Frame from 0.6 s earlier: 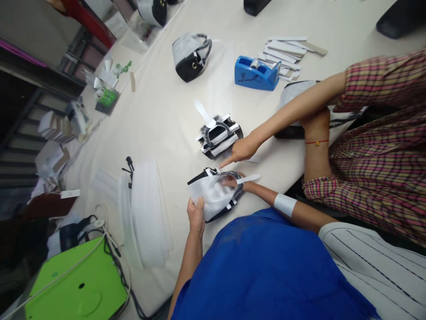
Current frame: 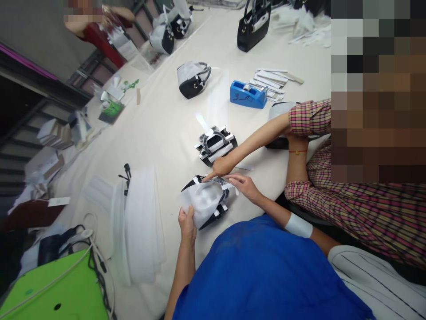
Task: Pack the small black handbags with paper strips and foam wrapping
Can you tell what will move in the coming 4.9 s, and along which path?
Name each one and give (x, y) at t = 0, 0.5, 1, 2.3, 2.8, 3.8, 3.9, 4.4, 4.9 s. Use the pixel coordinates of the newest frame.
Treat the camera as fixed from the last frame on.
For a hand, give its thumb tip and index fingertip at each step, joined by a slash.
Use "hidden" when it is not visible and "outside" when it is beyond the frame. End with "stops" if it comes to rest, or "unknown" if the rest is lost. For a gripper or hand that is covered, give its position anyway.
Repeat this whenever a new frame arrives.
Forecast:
small black handbag: (205, 201) (207, 200) (205, 199) (199, 191) (203, 193) (203, 194) (202, 195) (201, 193) (201, 191)
white foam wrapping sheet: (202, 201) (202, 202) (202, 201) (200, 202) (203, 200) (200, 195) (200, 196) (198, 193) (200, 192)
left hand: (176, 206)/(174, 203) (180, 206)/(179, 200) (183, 207)/(182, 201) (186, 208)/(188, 209) (189, 205)/(189, 205) (171, 203)/(174, 205) (173, 203)/(173, 205) (179, 201)/(171, 196) (181, 207)/(174, 201)
right hand: (216, 181)/(210, 178) (201, 194)/(195, 187) (203, 189)/(195, 181) (206, 193)/(198, 184) (209, 195)/(198, 183) (188, 201)/(180, 186) (186, 202)/(178, 187) (188, 194)/(180, 186) (183, 196)/(176, 188)

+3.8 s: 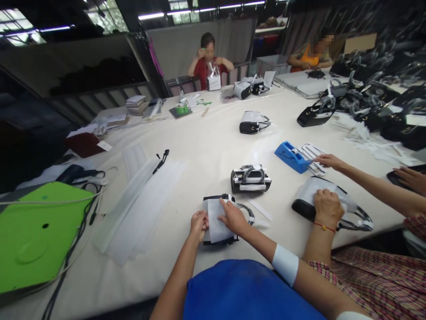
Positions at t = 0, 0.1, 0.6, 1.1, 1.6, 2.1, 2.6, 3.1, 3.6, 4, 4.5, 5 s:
left hand: (190, 210)/(188, 214) (192, 211)/(188, 213) (195, 213)/(189, 204) (194, 219)/(191, 210) (196, 222)/(195, 217) (193, 225)/(198, 222) (203, 232)/(200, 233) (195, 234)/(196, 235) (188, 237)/(189, 239) (181, 237)/(180, 236) (191, 236)/(184, 234) (185, 227)/(182, 221)
right hand: (204, 218)/(204, 200) (204, 217)/(203, 201) (210, 211)/(206, 200) (203, 210)/(199, 200) (199, 211)/(199, 206) (190, 210)/(191, 210) (191, 208)/(192, 207) (189, 209)/(190, 207) (187, 210)/(187, 209) (181, 209)/(180, 210) (190, 210)/(188, 196) (193, 204)/(198, 201)

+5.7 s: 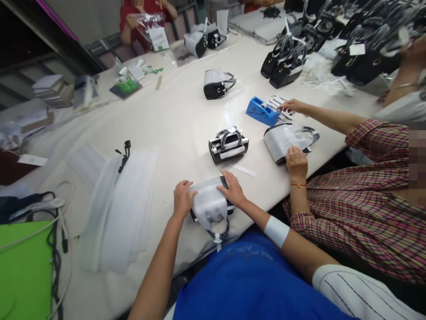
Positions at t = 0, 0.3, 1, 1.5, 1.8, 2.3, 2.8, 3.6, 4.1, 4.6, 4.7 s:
left hand: (179, 191)/(179, 183) (179, 195)/(187, 186) (185, 194)/(185, 193) (186, 189)/(186, 189) (191, 192)/(192, 189) (191, 199)/(188, 191) (176, 197)/(171, 197) (176, 188)/(178, 189) (175, 189)/(175, 186) stops
right hand: (202, 186)/(204, 173) (199, 191)/(196, 186) (197, 187)/(198, 186) (196, 185)/(197, 185) (197, 184)/(197, 184) (198, 187)/(199, 186) (198, 185)/(199, 187) (198, 184)/(200, 184) (197, 192)/(201, 187) (202, 190)/(204, 189) (201, 189)/(204, 189)

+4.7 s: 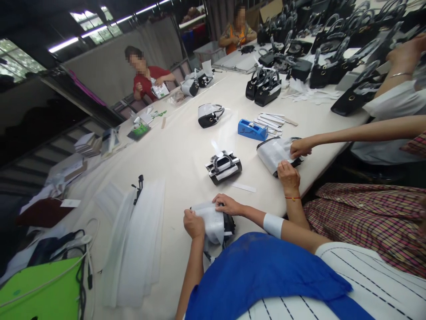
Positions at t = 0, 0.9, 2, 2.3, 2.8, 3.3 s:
left hand: (177, 214)/(177, 212) (184, 217)/(186, 212) (194, 222)/(198, 211) stops
right hand: (201, 211)/(203, 210) (201, 205)/(202, 207) (208, 206)/(206, 205) (227, 206)/(222, 204) (219, 208)/(214, 207) (214, 204)/(212, 205)

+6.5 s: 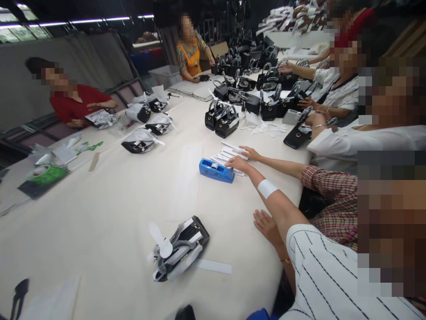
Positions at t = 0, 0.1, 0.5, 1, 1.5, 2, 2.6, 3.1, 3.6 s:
piece of clear tape: hidden hidden (236, 172) (236, 181) outside outside outside outside outside
right hand: (212, 164)/(214, 166) (214, 167)/(216, 168) (223, 172)/(225, 175) (225, 184)/(224, 186) outside outside outside outside outside

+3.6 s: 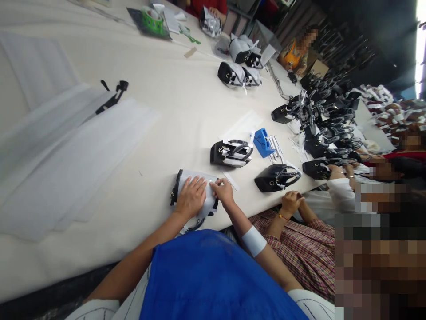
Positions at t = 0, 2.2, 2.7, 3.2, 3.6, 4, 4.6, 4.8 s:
small black handbag: (195, 195) (217, 177) (213, 179) (204, 188) (200, 193) (199, 195) (197, 197) (197, 198)
white foam wrapping sheet: (196, 194) (214, 174) (210, 176) (201, 186) (199, 191) (198, 193) (197, 196) (197, 197)
piece of clear tape: hidden hidden hidden (286, 146) (237, 165) (207, 182) (203, 185) (203, 184)
left hand: (189, 192)/(195, 182) (261, 185)/(267, 176) (269, 183)/(274, 174) (194, 188)/(206, 176) (189, 190)/(196, 181) (186, 189)/(191, 179) (179, 188)/(188, 175) (179, 188)/(187, 175)
right hand: (195, 183)/(200, 183) (269, 150)/(269, 150) unknown

